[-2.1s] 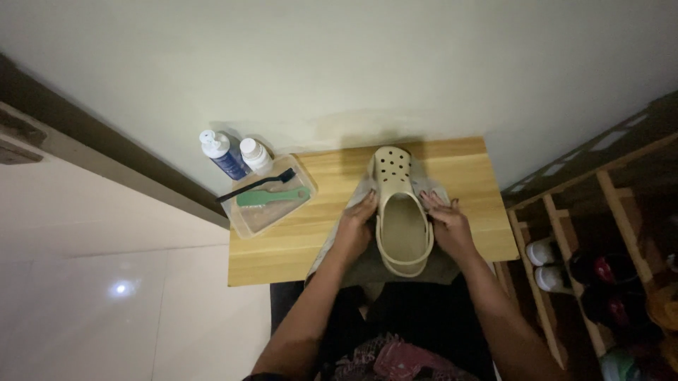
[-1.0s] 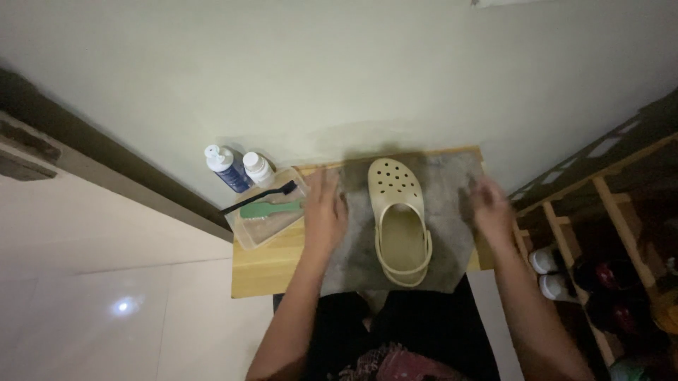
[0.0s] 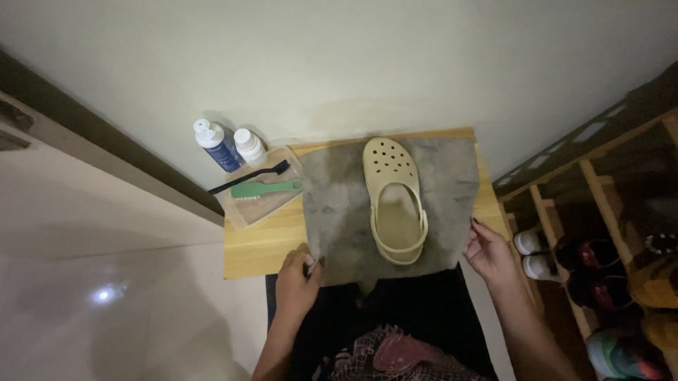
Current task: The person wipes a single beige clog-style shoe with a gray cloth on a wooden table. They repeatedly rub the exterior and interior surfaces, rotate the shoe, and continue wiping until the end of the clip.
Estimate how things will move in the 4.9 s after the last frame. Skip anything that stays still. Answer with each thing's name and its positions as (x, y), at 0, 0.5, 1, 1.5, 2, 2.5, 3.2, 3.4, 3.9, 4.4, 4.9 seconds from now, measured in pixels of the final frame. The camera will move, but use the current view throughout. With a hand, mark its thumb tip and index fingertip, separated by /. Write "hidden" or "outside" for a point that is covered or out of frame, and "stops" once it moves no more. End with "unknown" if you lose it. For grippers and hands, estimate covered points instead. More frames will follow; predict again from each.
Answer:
gray cloth: (360, 212) (359, 212) (366, 214) (366, 201) (363, 198) (365, 212) (364, 207) (364, 202) (365, 203) (366, 198) (362, 197)
left hand: (317, 265)/(312, 270) (322, 258)/(318, 255) (356, 204)/(358, 204) (370, 218)/(372, 218) (376, 210)/(376, 209) (308, 265)/(307, 265) (378, 252)/(376, 245) (369, 251)/(369, 240) (402, 251)/(401, 245) (412, 260)/(410, 234) (407, 251)/(404, 232)
right hand: (471, 222)/(466, 215) (446, 215)/(449, 212) (509, 235)/(517, 223) (426, 232)/(431, 207) (428, 232)/(434, 207) (421, 253)/(418, 225) (425, 193)/(423, 181) (424, 181)/(424, 167) (494, 243)/(521, 225) (455, 203)/(457, 197) (438, 211)/(442, 195)

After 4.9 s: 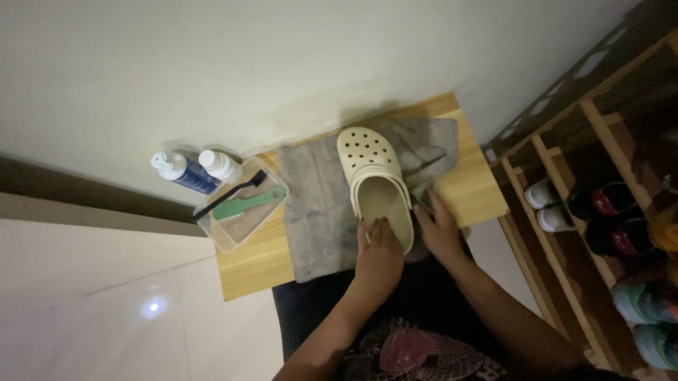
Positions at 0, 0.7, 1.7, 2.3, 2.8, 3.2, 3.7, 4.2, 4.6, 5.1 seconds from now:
beige clog shoe: (376, 189) (383, 185) (387, 181) (387, 185) (384, 184) (383, 187) (382, 188) (381, 191) (414, 173) (407, 175)
gray cloth: (338, 203) (337, 207) (321, 206) (318, 209) (319, 206) (316, 215) (317, 212) (335, 219) (347, 210) (347, 210)
left hand: (395, 249)/(389, 230) (399, 243)/(395, 229) (387, 248)/(375, 205) (387, 252)/(372, 195) (382, 249)/(368, 195) (378, 249)/(366, 195) (386, 259)/(368, 196) (388, 249)/(381, 251) (390, 223)/(376, 187) (307, 263)/(285, 247)
right hand: (417, 204)/(421, 185) (444, 241)/(440, 248) (400, 247)/(391, 236) (399, 252)/(394, 238) (387, 248)/(397, 246) (498, 200)/(496, 195) (482, 218)/(496, 182) (451, 239)/(458, 243) (427, 244)/(420, 240) (420, 272)/(415, 277)

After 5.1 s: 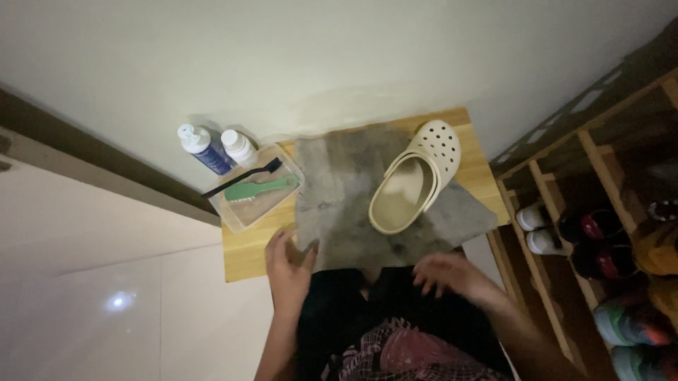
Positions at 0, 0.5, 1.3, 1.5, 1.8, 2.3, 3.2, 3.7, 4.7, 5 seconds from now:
beige clog shoe: (416, 176) (412, 175) (418, 179) (414, 178) (414, 179) (428, 185) (424, 189) (423, 189) (430, 194) (429, 191)
gray cloth: (360, 201) (352, 205) (365, 198) (363, 196) (363, 199) (363, 213) (361, 209) (386, 189) (391, 186) (392, 183)
left hand: (314, 248)/(294, 230) (334, 245)/(336, 241) (395, 220)/(393, 229) (401, 236)/(394, 233) (386, 225)/(383, 230) (336, 237)/(336, 238) (341, 193)/(342, 189) (404, 217)/(410, 208) (416, 214)/(413, 211) (408, 217)/(406, 217)
right hand: (422, 267)/(415, 273) (427, 186)/(439, 172) (427, 195)/(432, 173) (424, 197)/(432, 171) (424, 193)/(428, 169) (459, 185)/(464, 166) (439, 201)/(449, 179) (418, 215)/(426, 191) (419, 223)/(425, 196) (428, 214)/(434, 190)

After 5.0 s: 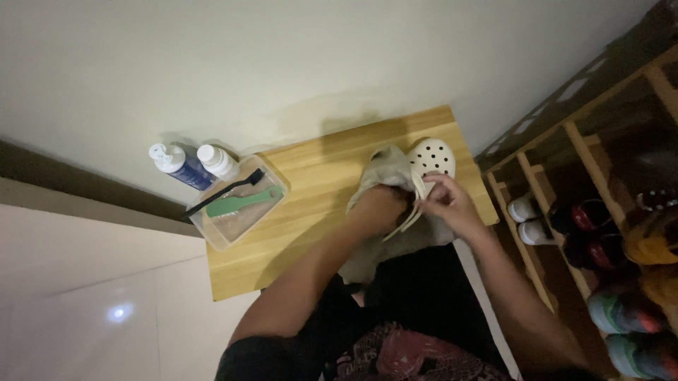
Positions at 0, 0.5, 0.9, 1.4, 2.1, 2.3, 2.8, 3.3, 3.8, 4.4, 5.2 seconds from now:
beige clog shoe: (420, 181) (414, 187) (409, 191) (413, 190) (409, 189) (403, 192) (405, 190) (411, 187) (413, 180) (409, 187) (418, 168)
gray cloth: (381, 176) (377, 181) (370, 187) (371, 183) (370, 189) (361, 203) (375, 208) (371, 201) (364, 214) (353, 214) (367, 202)
left hand: (401, 209)/(399, 209) (410, 200)/(416, 200) (396, 209)/(396, 214) (407, 195)/(403, 203) (371, 219)/(374, 213) (353, 241)/(352, 243) (364, 193)/(371, 184) (401, 214)/(410, 214) (413, 218)/(417, 209) (382, 230)/(387, 225) (430, 229)/(430, 210)
right hand: (420, 205)/(425, 180) (423, 176)/(425, 156) (423, 177)/(421, 157) (423, 180)/(422, 158) (427, 182)/(420, 160) (428, 181)/(421, 157) (429, 179)/(423, 155) (429, 180)/(423, 158) (421, 189)/(426, 158) (427, 180)/(423, 159) (411, 181)/(431, 151)

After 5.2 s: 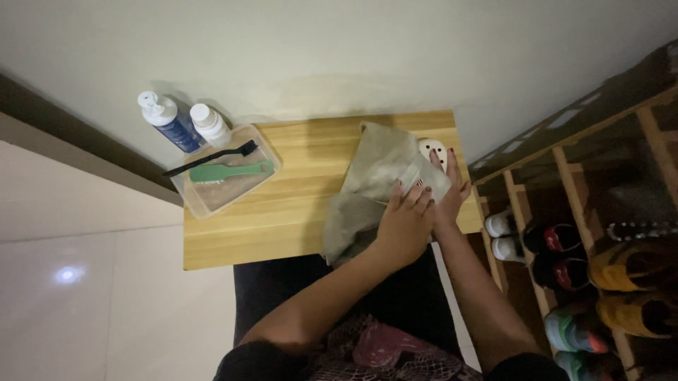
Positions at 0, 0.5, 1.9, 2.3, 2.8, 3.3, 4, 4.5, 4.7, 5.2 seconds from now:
beige clog shoe: (428, 160) (430, 161) (423, 167) (406, 180) (403, 184) (409, 178) (410, 181) (407, 183) (408, 183) (400, 185)
gray cloth: (373, 185) (385, 206) (380, 202) (362, 203) (336, 198) (365, 197) (364, 202) (354, 190) (367, 199) (342, 189)
left hand: (431, 220)/(434, 202) (422, 173)/(425, 170) (391, 168)/(391, 155) (352, 179)/(354, 171) (355, 157)/(356, 156) (353, 178)/(355, 169) (373, 178)/(360, 175) (368, 157)/(359, 147) (376, 168)/(373, 161) (338, 146)/(333, 143)
right hand: (420, 171)/(442, 146) (416, 179)/(433, 150) (433, 174)/(433, 152) stops

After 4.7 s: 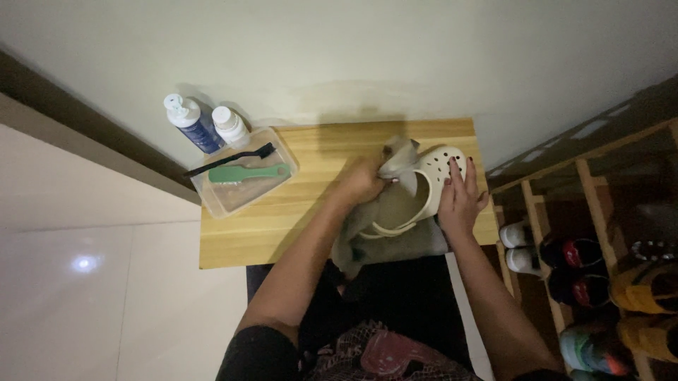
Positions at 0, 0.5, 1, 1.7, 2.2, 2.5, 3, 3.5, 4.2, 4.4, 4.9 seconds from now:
beige clog shoe: (422, 190) (413, 192) (422, 194) (420, 193) (421, 197) (421, 197) (407, 204) (411, 194) (407, 187) (421, 180) (403, 183)
gray cloth: (379, 205) (354, 194) (381, 216) (374, 206) (383, 216) (381, 217) (351, 192) (351, 185) (350, 178) (372, 167) (342, 184)
left hand: (389, 175)/(386, 168) (352, 152)/(347, 147) (427, 178)/(430, 164) (375, 137)/(370, 137) (424, 168)/(416, 158) (422, 171)/(418, 166) (297, 150)/(323, 138) (350, 186)/(303, 163) (341, 191)/(337, 177) (422, 194)/(413, 190) (309, 167)/(320, 160)
right hand: (449, 182)/(451, 159) (450, 180)/(454, 157) (445, 182)/(452, 160) (444, 182)/(451, 160) (446, 184)/(452, 161) (446, 184)/(453, 162) (445, 186)/(450, 167) (371, 242)/(385, 227) (427, 187)/(448, 169) (430, 185)/(427, 175) (428, 185)/(425, 173)

